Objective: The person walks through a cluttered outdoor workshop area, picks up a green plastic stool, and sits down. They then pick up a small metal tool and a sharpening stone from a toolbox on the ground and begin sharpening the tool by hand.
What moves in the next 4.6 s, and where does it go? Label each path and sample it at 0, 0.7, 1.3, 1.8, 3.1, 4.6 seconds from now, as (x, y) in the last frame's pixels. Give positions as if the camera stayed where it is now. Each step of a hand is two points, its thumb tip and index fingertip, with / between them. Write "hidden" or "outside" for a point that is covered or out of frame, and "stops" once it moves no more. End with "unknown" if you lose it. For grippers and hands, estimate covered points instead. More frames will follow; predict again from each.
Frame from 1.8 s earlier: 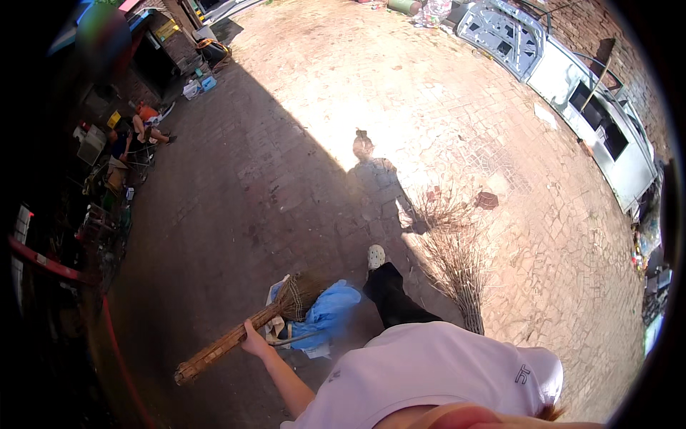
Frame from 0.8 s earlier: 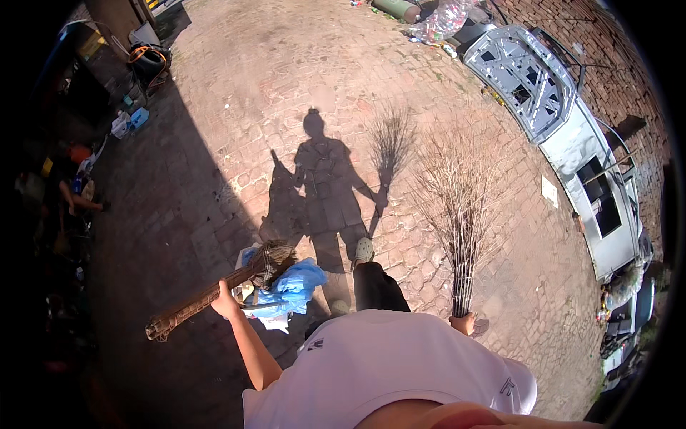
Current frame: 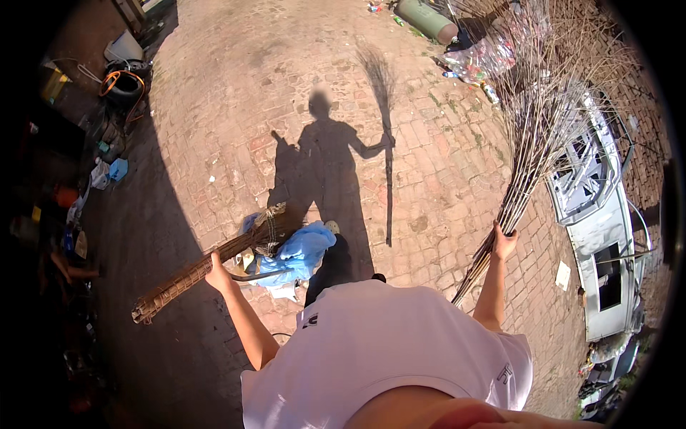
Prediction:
long twig broom: (522, 182) (491, 44) outside outside outside outside
short straw broom with bound handle: (218, 261) (258, 63) (291, 3) outside outside outside
dark dustpan with metal handle: (260, 268) (286, 71) (307, 8) outside outside outside
crumpled blue plastic sheet: (299, 253) (310, 68) (324, 8) outside outside outside
crumpled white and brown waste paper: (250, 258) (278, 69) (302, 6) outside outside outside
left hand: (213, 251)/(213, 253) (256, 58)/(255, 64) outside/(291, 4) outside outside outside
right hand: (496, 221)/(508, 227) (465, 35)/(475, 37) outside outside outside outside

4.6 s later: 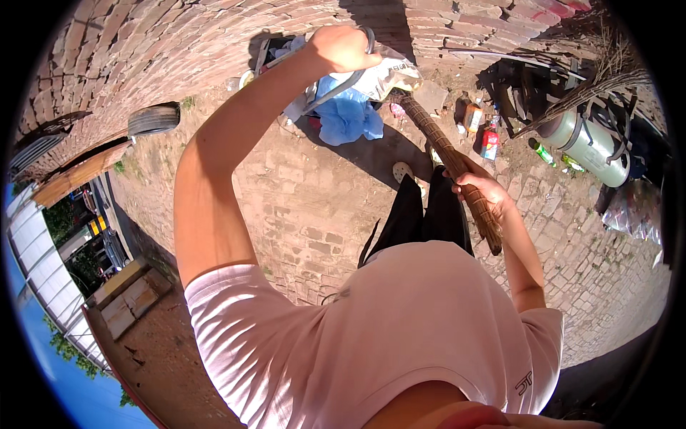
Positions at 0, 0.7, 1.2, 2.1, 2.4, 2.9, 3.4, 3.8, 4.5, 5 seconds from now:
short straw broom with bound handle: (445, 150) (433, 148) (470, 171) (422, 164) (432, 145) (418, 119) (411, 131) (420, 142) (448, 136) (457, 171)
dark dustpan with metal handle: (332, 91) (345, 81) (349, 77) (342, 75) (341, 79) (334, 75) (334, 80) (321, 80) (326, 87) (317, 82)
crumpled blue plastic sheet: (347, 116) (344, 117) (382, 126) (404, 89) (391, 129) (344, 124) (336, 114) (386, 128) (369, 123) (369, 123)
crumpled white and brown waste paper: (384, 77) (353, 81) (343, 73) (383, 79) (374, 58) (357, 53) (359, 56) (346, 63) (334, 72) (345, 68)
left hand: (374, 62)/(346, 59) (410, 133)/(395, 125) (387, 129)/(370, 115) (382, 128)/(362, 117) (393, 141)/(372, 129) (404, 133)/(391, 127) (389, 143)/(373, 129) (387, 145)/(369, 126) (396, 166)/(380, 152) (363, 141)/(344, 128)
right hand: (459, 179)/(448, 155) (458, 204)/(457, 168) (488, 264)/(495, 229) (456, 236)/(460, 204) (452, 206)/(459, 178) (439, 143)/(438, 123) (431, 159)/(441, 147) (436, 172)/(446, 162) (471, 172)/(477, 171) (488, 248)/(487, 245)

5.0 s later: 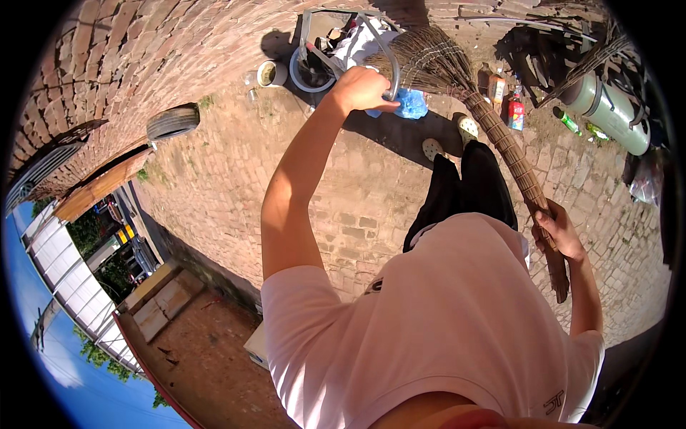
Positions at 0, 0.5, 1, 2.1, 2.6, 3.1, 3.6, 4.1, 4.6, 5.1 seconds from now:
short straw broom with bound handle: (495, 129) (436, 89) (437, 61) (411, 85) (429, 51) (419, 13) (338, 20) (311, 7) (294, 10) (288, 30)
dark dustpan with metal handle: (341, 48) (324, 54) (297, 103) (310, 68) (313, 99) (301, 80) (278, 86) (305, 71) (298, 80) (298, 80)
left hand: (395, 105)/(374, 93) (377, 107)/(355, 99) (276, 137)/(268, 139) (352, 54)/(333, 62) (235, 128)/(242, 139) (218, 118)/(221, 126) (234, 77)/(232, 82) (271, 64)/(257, 61) (353, 192)/(342, 197) (470, 290)/(472, 276)
right hand: (535, 208)/(531, 207) (464, 120)/(479, 116) (450, 83)/(468, 78) (409, 92)/(420, 87) (442, 64)/(461, 57) (491, 72)/(498, 42) (379, 17)/outside (291, 2)/outside (266, 7)/(263, 6) (281, 103)/(291, 106)

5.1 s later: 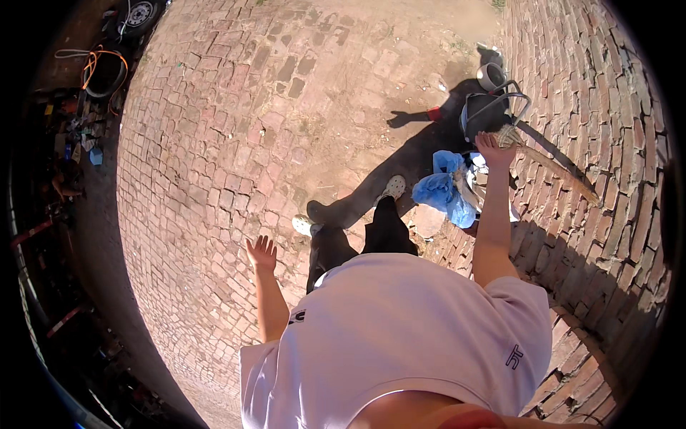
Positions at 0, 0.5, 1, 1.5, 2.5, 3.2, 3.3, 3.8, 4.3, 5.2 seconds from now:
left hand: (247, 234)/(257, 231) (143, 273)/(143, 258) (90, 290)/(85, 279) (126, 288)/(132, 293) (109, 256)/(111, 255) (72, 248)/(74, 247) (77, 251)/(78, 250) (89, 268)/(90, 267) (76, 280)/(77, 279) (91, 308)/(92, 307)
right hand: (516, 139)/(502, 133) (142, 275)/(149, 266) (101, 286)/(108, 293) (78, 241)/(82, 244) (64, 228)/(65, 228) (78, 202)/(78, 203) (78, 206)/(78, 207) (67, 259)/(67, 260) (71, 237)/(71, 237) (78, 275)/(78, 275)

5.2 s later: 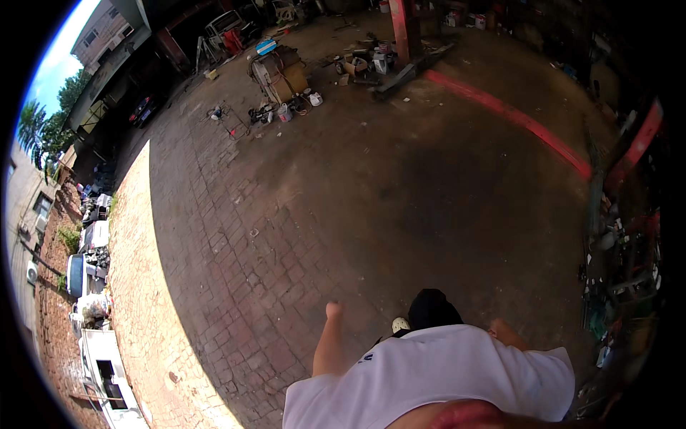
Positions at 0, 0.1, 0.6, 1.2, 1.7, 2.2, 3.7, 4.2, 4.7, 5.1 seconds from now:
green plastic stool: hidden hidden hidden hidden hidden (263, 74) (263, 74) (262, 75) (261, 58) (272, 36)
left hand: (318, 301)/(319, 301) (320, 254)/(322, 255) (282, 236)/(286, 238) (234, 156)/(238, 158) (203, 150)/(205, 152) (176, 147)/(178, 147) (206, 67)/(206, 68) (239, 55)/(239, 56) (254, 47)/(254, 48) (273, 30)/(274, 31)
right hand: (464, 329)/(464, 334) (474, 334)/(473, 338) (360, 143)/(360, 145) (337, 145)/(337, 145) (251, 97)/(251, 98) (208, 104)/(210, 105) (224, 77)/(224, 79) (260, 68)/(260, 70) (261, 52)/(259, 53) (268, 33)/(267, 35)

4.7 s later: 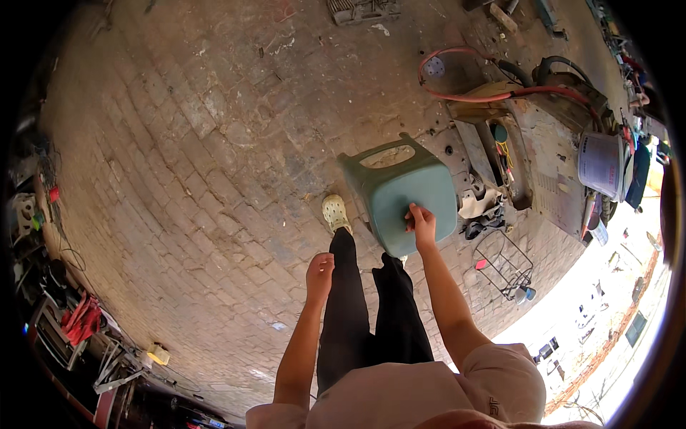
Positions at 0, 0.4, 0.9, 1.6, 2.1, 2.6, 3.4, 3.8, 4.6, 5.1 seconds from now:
green plastic stool: (405, 197) (296, 138) (407, 6) (457, 17) (460, 21) (453, 9) (459, 19) (456, 17) (408, 9) (461, 28)
open grey socket toolbox with tools and rag: (362, 6) (362, 6) (362, 6) (362, 6) (362, 6) (358, 2) outside outside outside outside
left hand: (330, 257)/(331, 254) (245, 119)/(248, 120) outside (323, 0)/(323, 7) outside/(320, 6) outside/(318, 2) outside outside outside outside
right hand: (411, 202)/(408, 214) (322, 158)/(340, 170) outside/(433, 0) outside/(482, 13) (480, 4)/(485, 13) outside/(474, 1) (476, 1)/(481, 15) (461, 3)/(470, 18) (405, 1)/(419, 12) (444, 8)/(462, 27)

